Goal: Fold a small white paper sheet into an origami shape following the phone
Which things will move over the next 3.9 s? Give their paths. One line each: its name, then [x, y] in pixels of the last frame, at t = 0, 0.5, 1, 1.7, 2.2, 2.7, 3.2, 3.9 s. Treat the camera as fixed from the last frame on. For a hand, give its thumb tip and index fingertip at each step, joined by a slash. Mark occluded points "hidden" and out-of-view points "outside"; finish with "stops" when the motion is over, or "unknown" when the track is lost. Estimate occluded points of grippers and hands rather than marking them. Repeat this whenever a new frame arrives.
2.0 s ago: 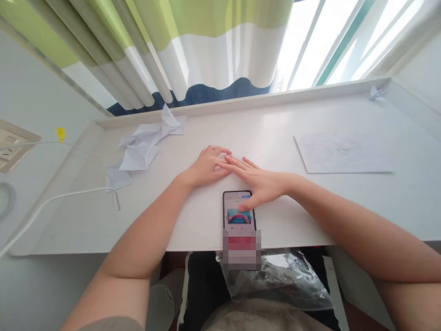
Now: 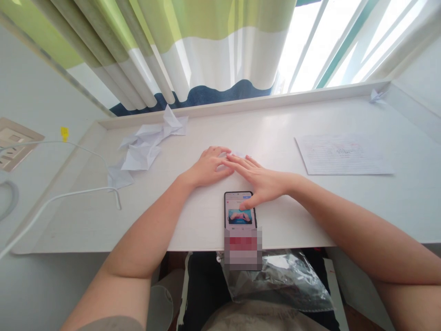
left hand: [233, 171]/[237, 165] [233, 171]/[237, 157] [226, 159]/[230, 151] [225, 159]/[224, 147] [225, 159]/[224, 147] [225, 159]/[226, 149] [220, 155]/[226, 149] [217, 155]/[226, 149]
right hand: [238, 212]/[218, 160] [236, 192]/[228, 147] [235, 189]/[230, 151] [239, 212]/[227, 162] [242, 218]/[228, 164] [236, 213]/[225, 163] [237, 217]/[224, 166] [239, 218]/[223, 168]

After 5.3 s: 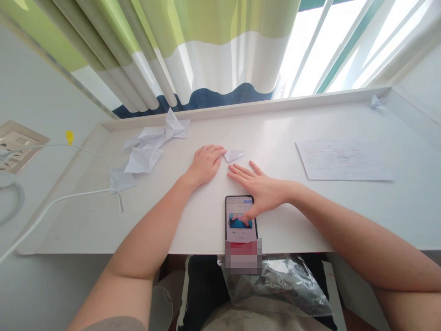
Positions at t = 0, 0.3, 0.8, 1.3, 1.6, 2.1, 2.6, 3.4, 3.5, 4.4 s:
left hand: [219, 159]/[226, 152] [218, 158]/[226, 152] [219, 159]/[227, 153] [227, 164]/[231, 159] [230, 167]/[233, 160] [231, 160]/[233, 162] [238, 159]/[237, 165] [238, 159]/[236, 161] [238, 159]/[235, 161] [238, 157]/[235, 154]
right hand: [239, 224]/[227, 173] [241, 223]/[224, 172] [247, 160]/[241, 155] [245, 167]/[238, 168] [243, 168]/[238, 165] [240, 166]/[235, 164] [242, 157]/[245, 158] [240, 156]/[241, 158] [240, 156]/[241, 155] [241, 154]/[245, 145]

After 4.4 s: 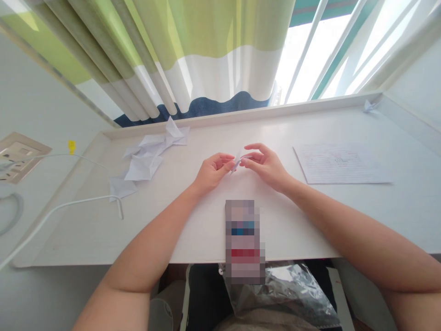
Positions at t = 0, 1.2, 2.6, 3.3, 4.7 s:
right hand: [240, 160]/[244, 151] [247, 153]/[248, 153] [243, 159]/[244, 157] [239, 163]/[243, 161] [247, 161]/[246, 164]

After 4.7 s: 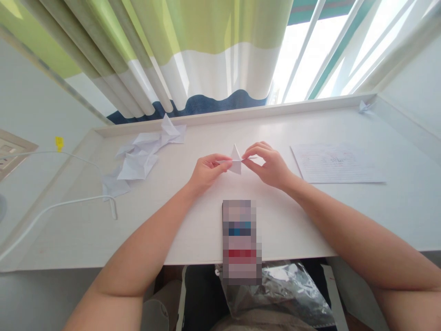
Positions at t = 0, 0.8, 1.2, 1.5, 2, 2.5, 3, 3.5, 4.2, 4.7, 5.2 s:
left hand: [235, 164]/[231, 161] [239, 166]/[235, 167] [240, 168]/[238, 168] [239, 168]/[237, 167] [237, 165]/[234, 165] [230, 156]/[227, 165] [233, 163]/[227, 156] [231, 162]/[222, 149] [235, 165]/[232, 153] [234, 162]/[229, 157] [232, 160]/[227, 154]
right hand: [244, 160]/[243, 163] [238, 165]/[239, 168] [238, 165]/[240, 167] [238, 165]/[240, 163] [238, 165]/[241, 151] [238, 160]/[242, 161] [238, 162]/[240, 165] [243, 158]/[241, 142] [236, 166]/[236, 152] [238, 162]/[238, 158] [238, 163]/[237, 156]

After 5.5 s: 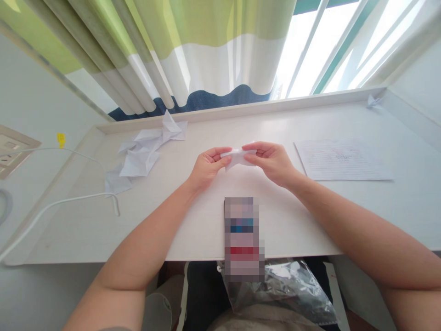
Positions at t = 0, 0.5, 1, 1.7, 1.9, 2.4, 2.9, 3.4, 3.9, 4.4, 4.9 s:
left hand: [235, 157]/[232, 150] [234, 155]/[229, 150] [241, 162]/[227, 154] [238, 160]/[231, 153] [234, 158]/[228, 150] [233, 159]/[227, 144] [233, 156]/[225, 145] [233, 155]/[225, 141] [235, 157]/[230, 150] [234, 156]/[231, 150] [233, 157]/[229, 146]
right hand: [242, 156]/[241, 151] [243, 154]/[241, 149] [243, 155]/[244, 139] [243, 157]/[244, 143] [243, 156]/[243, 150] [245, 153]/[247, 149] [242, 162]/[241, 147] [242, 158]/[245, 147] [241, 157]/[242, 152] [243, 156]/[244, 151] [242, 156]/[241, 141]

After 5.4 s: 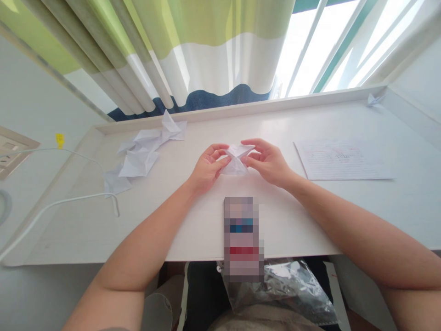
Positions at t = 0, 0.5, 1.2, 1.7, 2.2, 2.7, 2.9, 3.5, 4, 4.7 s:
left hand: [235, 158]/[227, 149] [235, 158]/[231, 148] [238, 161]/[228, 147] [240, 161]/[233, 158] [238, 159]/[240, 158] [239, 161]/[237, 162] [239, 162]/[237, 164] [237, 161]/[236, 155] [233, 156]/[234, 149] [236, 161]/[233, 159]
right hand: [240, 160]/[240, 146] [241, 158]/[243, 151] [239, 162]/[240, 146] [238, 162]/[236, 148] [239, 157]/[242, 156] [244, 152]/[245, 153] [247, 147]/[247, 150] [246, 148]/[248, 147] [240, 159]/[244, 143] [238, 164]/[236, 156]

